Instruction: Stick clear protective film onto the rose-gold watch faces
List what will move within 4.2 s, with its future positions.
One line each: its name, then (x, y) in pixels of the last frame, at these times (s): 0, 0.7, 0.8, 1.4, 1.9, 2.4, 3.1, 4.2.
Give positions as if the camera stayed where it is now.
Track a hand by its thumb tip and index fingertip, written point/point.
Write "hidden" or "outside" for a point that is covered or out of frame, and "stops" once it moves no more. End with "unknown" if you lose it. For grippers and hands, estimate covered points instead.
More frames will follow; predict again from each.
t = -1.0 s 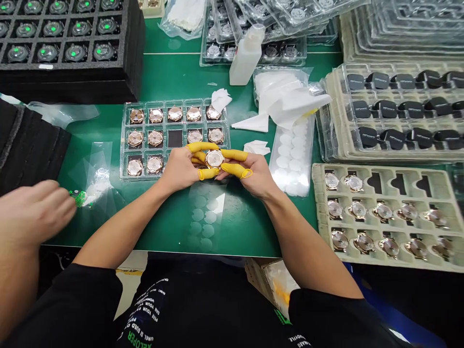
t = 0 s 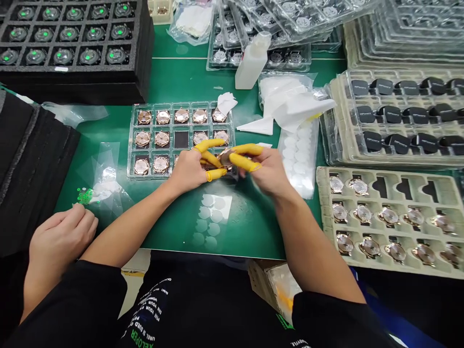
rose-gold watch case: (228, 159) (201, 147) (198, 146) (182, 138) stops
rose-gold watch case: (162, 139) (162, 139) (162, 139) (207, 124) (225, 164) (221, 158) stops
small white wiping cloth: (264, 146) (264, 146) (264, 146) (264, 146) (264, 146) (258, 153) (230, 171) (262, 146)
left hand: (225, 174)/(225, 144) (221, 176)/(218, 176) (219, 175)/(216, 174) (226, 171)/(225, 159) (227, 180)/(227, 155) (229, 172)/(224, 148) stops
right hand: (234, 155)/(233, 152) (172, 139)/(173, 140) (173, 141)/(170, 140) (203, 123)/(213, 113) (223, 168)/(232, 146) (253, 147)/(255, 140) (224, 160)/(220, 157) (249, 142)/(248, 136)

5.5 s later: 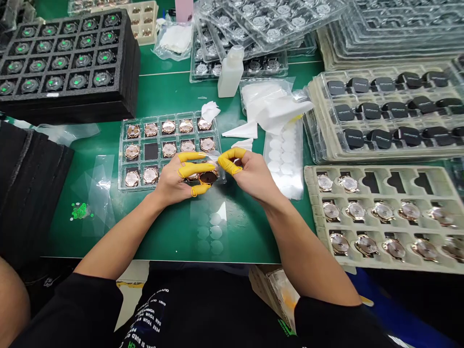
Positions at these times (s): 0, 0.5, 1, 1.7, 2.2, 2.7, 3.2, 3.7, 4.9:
small clear film strip: (211, 159) (212, 157) (217, 164) (224, 173) hidden hidden hidden hidden hidden
left hand: (206, 181)/(213, 169) (213, 188)/(218, 169) (210, 189)/(219, 181) (211, 185)/(212, 163) stops
right hand: (213, 163)/(217, 164) (213, 162)/(222, 173) (220, 164)/(219, 159) (233, 152)/(236, 155) (207, 171)/(213, 170) stops

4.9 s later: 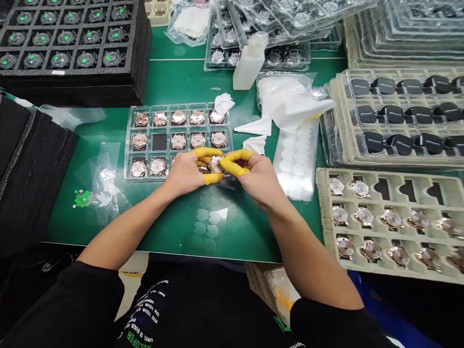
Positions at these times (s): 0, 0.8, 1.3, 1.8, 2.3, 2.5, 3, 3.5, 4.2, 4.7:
right hand: (217, 165)/(222, 163) (219, 163)/(224, 163) (219, 162)/(223, 162) (219, 162)/(222, 163) (221, 159)/(226, 157) (260, 131)/(258, 139) (212, 168)/(217, 162) (220, 153)/(223, 166) (217, 177)/(221, 169) (215, 174)/(218, 170)

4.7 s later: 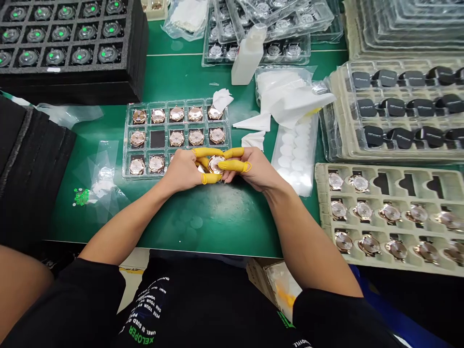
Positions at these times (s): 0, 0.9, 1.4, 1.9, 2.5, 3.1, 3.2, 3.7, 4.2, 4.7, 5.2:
rose-gold watch case: (216, 164) (183, 131) hidden hidden (156, 139) stops
rose-gold watch case: (138, 139) (138, 139) (138, 139) (160, 143) (201, 150) (213, 157) stops
small white wiping cloth: (253, 140) (253, 140) (253, 140) (253, 140) (253, 140) (253, 140) (253, 140) (239, 143) (221, 160) (226, 156) (248, 141)
small clear film strip: hidden (228, 173) hidden hidden (228, 171) (227, 171) (227, 167) (226, 168) (227, 166) (227, 164) (228, 162)
left hand: (216, 178)/(221, 157) (219, 170)/(218, 163) (211, 167)/(209, 156) unknown
right hand: (213, 171)/(216, 167) (184, 130)/(186, 123) (146, 143)/(141, 135) (142, 144)/(136, 137) (191, 145)/(200, 123) (224, 148)/(231, 135) (242, 140)/(247, 130) (234, 147)/(231, 139) (216, 156)/(212, 154) (217, 156)/(214, 154) (234, 153)/(234, 132)

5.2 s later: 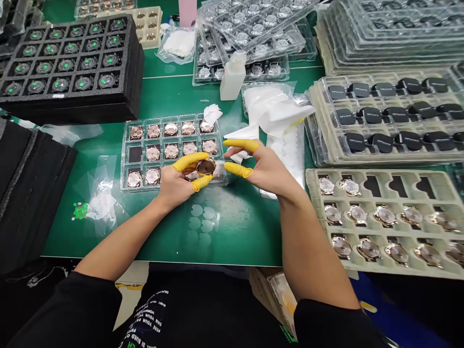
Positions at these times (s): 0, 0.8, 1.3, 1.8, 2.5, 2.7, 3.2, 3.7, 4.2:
rose-gold watch case: (206, 167) (203, 167) (205, 169) (205, 169) (206, 169) (206, 169) (203, 170) (209, 160) (131, 157)
small clear film strip: (220, 172) (218, 175) hidden hidden (221, 180) (222, 179) (222, 180) (222, 181) hidden
left hand: (213, 179)/(206, 159) (211, 182)/(206, 158) (211, 183)/(208, 160) (211, 184)/(209, 161) (211, 183)/(209, 161) (211, 183)/(209, 160) (210, 183)/(208, 162) (212, 182)/(207, 154) (203, 181)/(200, 175)
right hand: (225, 163)/(224, 144) (224, 166)/(226, 168) (209, 169)/(211, 168) (207, 167)/(210, 168) (223, 153)/(226, 152) (239, 140)/(235, 143) (204, 172)/(208, 171) (206, 159)/(214, 143) (137, 151)/(134, 147)

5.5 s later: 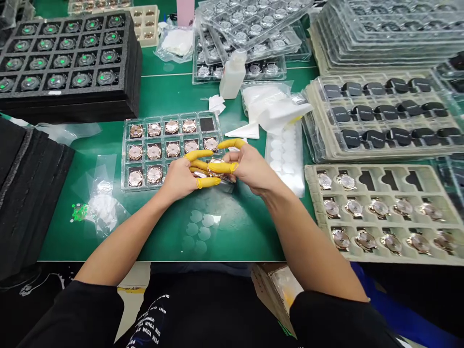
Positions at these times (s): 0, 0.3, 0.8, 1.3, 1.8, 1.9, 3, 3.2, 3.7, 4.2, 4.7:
small white wiping cloth: (240, 148) (240, 148) (227, 154) (218, 165) (241, 145) stops
right hand: (205, 164)/(218, 148) (204, 170)/(215, 153) (224, 155)/(224, 155) (214, 168)/(211, 167) (222, 167)/(218, 155) (221, 167)/(217, 157) (216, 162)/(217, 161) (212, 166)/(213, 165) (211, 162)/(213, 166) (221, 156)/(221, 154) (208, 169)/(212, 161)

